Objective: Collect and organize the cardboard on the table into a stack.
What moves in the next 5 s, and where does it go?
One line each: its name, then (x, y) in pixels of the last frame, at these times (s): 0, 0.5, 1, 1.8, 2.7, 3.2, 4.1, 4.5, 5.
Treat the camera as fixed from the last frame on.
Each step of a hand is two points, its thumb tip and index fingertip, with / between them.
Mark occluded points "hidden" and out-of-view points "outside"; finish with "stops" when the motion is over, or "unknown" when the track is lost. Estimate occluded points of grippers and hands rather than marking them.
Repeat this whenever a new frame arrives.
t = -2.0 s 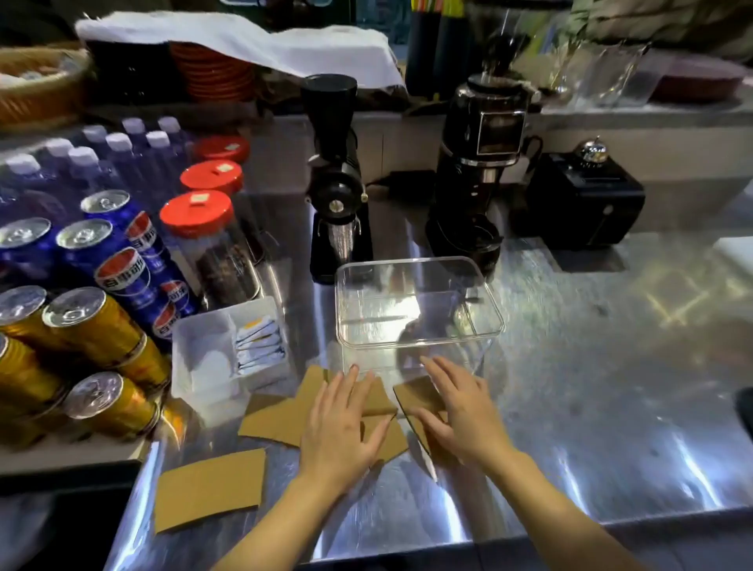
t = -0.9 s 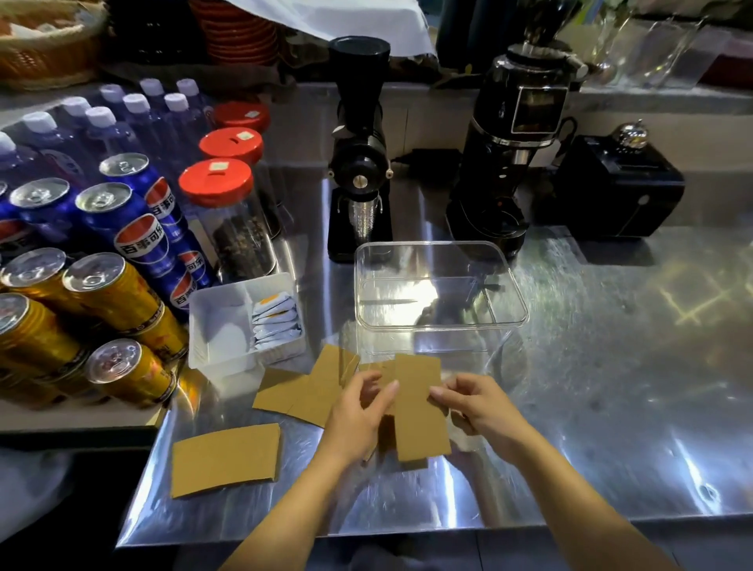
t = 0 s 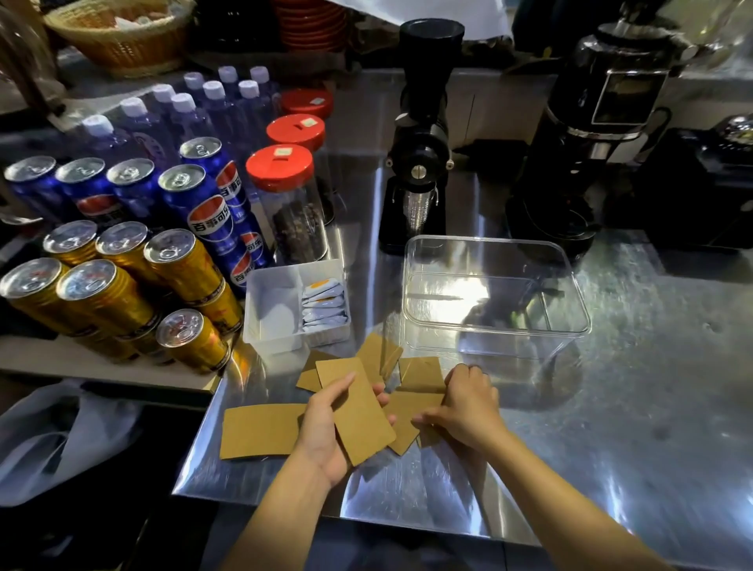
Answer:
brown cardboard sleeve: (356, 410) (364, 389) hidden hidden hidden hidden hidden hidden hidden
brown cardboard sleeve: (411, 417) (456, 414) (416, 419) (352, 411) hidden hidden hidden hidden hidden
brown cardboard sleeve: (420, 376) (420, 376) (423, 381) (428, 391) (323, 419) (295, 449) (313, 447) (310, 445) (326, 426)
brown cardboard sleeve: (315, 373) (315, 373) (315, 373) (315, 373) (315, 373) (315, 373) (322, 384) (344, 390) (392, 394)
left hand: (359, 376)/(378, 381) (380, 352)/(387, 367) (431, 407)/(447, 399) (362, 382)/(377, 386) (321, 404)/(346, 394) (298, 435)/(319, 423) (313, 429)/(333, 424) (312, 423)/(334, 421) (326, 405)/(349, 405)
right hand: (410, 415)/(449, 383) (467, 362)/(465, 364) (435, 362)/(440, 362) (431, 390)/(448, 398) (378, 380)/(387, 374) (351, 390)/(376, 333) (361, 396)/(368, 389) (386, 377)/(383, 374) (416, 370)/(412, 357)

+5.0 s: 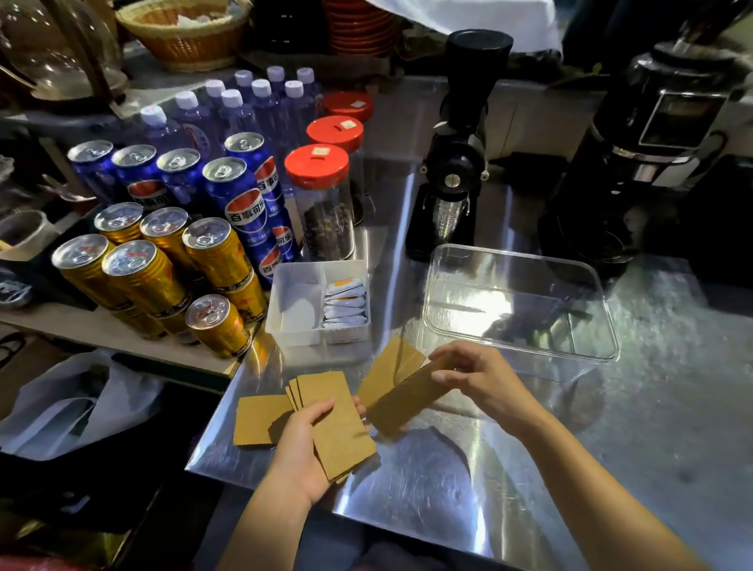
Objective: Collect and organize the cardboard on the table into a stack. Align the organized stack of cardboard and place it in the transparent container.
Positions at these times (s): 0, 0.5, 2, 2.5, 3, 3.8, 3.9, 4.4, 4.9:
brown cardboard sleeve: (407, 399) (419, 431) (304, 395) hidden hidden hidden hidden hidden hidden
brown cardboard sleeve: (389, 370) (389, 370) (381, 383) (398, 395) (414, 418) (433, 383) (438, 383) (445, 389) (439, 395)
left hand: (338, 402)/(361, 405) (401, 390)/(419, 409) (318, 388)/(331, 388) (395, 380)/(406, 386) (424, 430)/(420, 393) (415, 395)/(410, 374) (424, 391)/(416, 372) (415, 360)/(428, 366) (403, 355)/(419, 373)
right hand: (431, 379)/(428, 364) (410, 397)/(404, 373) (394, 346)/(402, 352) (401, 356)/(405, 352) (420, 415)/(411, 385) (454, 396)/(459, 380) (445, 392)/(456, 367) (475, 360)/(467, 366) (466, 368)/(461, 380)

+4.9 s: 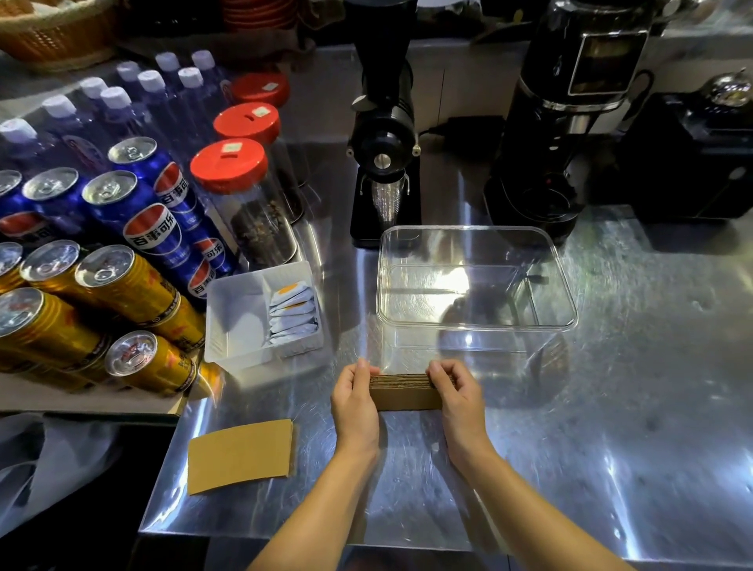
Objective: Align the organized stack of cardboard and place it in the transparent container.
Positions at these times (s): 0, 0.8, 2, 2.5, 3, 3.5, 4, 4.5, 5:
brown cardboard sleeve: (405, 392) (343, 383) (238, 451) (236, 463) (297, 400) (364, 386) (361, 392) (361, 395) (353, 397)
left hand: (361, 358)/(381, 374) (323, 391)/(319, 374) (214, 454)/(196, 444) (231, 475)/(226, 459) (290, 426)/(258, 395) (358, 403)/(335, 360) (322, 360)/(332, 384) (327, 370)/(337, 382) (336, 431)/(319, 378)
right hand: (428, 360)/(424, 374) (361, 368)/(369, 346) (258, 430)/(272, 419) (237, 474)/(278, 424) (311, 416)/(319, 379) (381, 411)/(394, 357) (393, 353)/(385, 372) (394, 358)/(382, 370) (394, 360)/(384, 374)

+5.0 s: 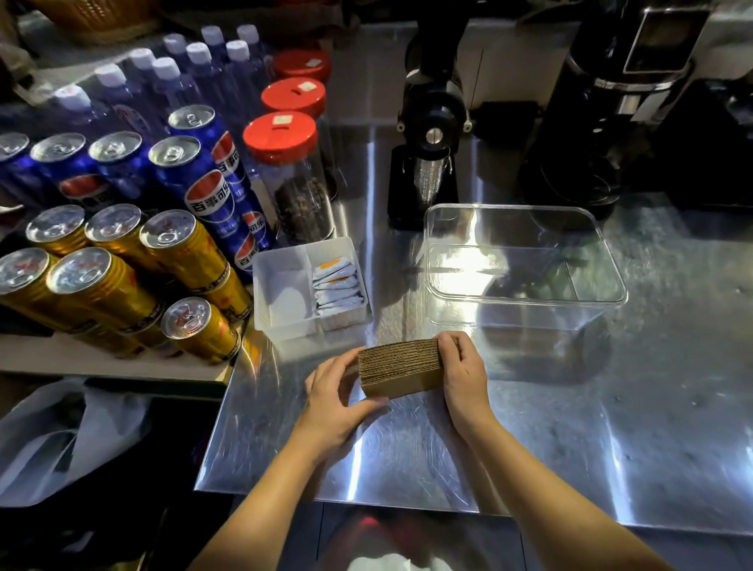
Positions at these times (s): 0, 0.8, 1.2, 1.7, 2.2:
brown cardboard sleeve: (401, 369) (410, 368) (424, 327) (510, 233) (504, 246)
left hand: (385, 400)/(369, 349) (381, 389)/(370, 359) (389, 349)/(388, 316) (480, 233)/(481, 233) (480, 237)/(463, 240)
right hand: (441, 334)/(430, 348) (447, 383)/(442, 347) (464, 344)/(475, 310) (549, 236)/(558, 228) (539, 248)/(546, 242)

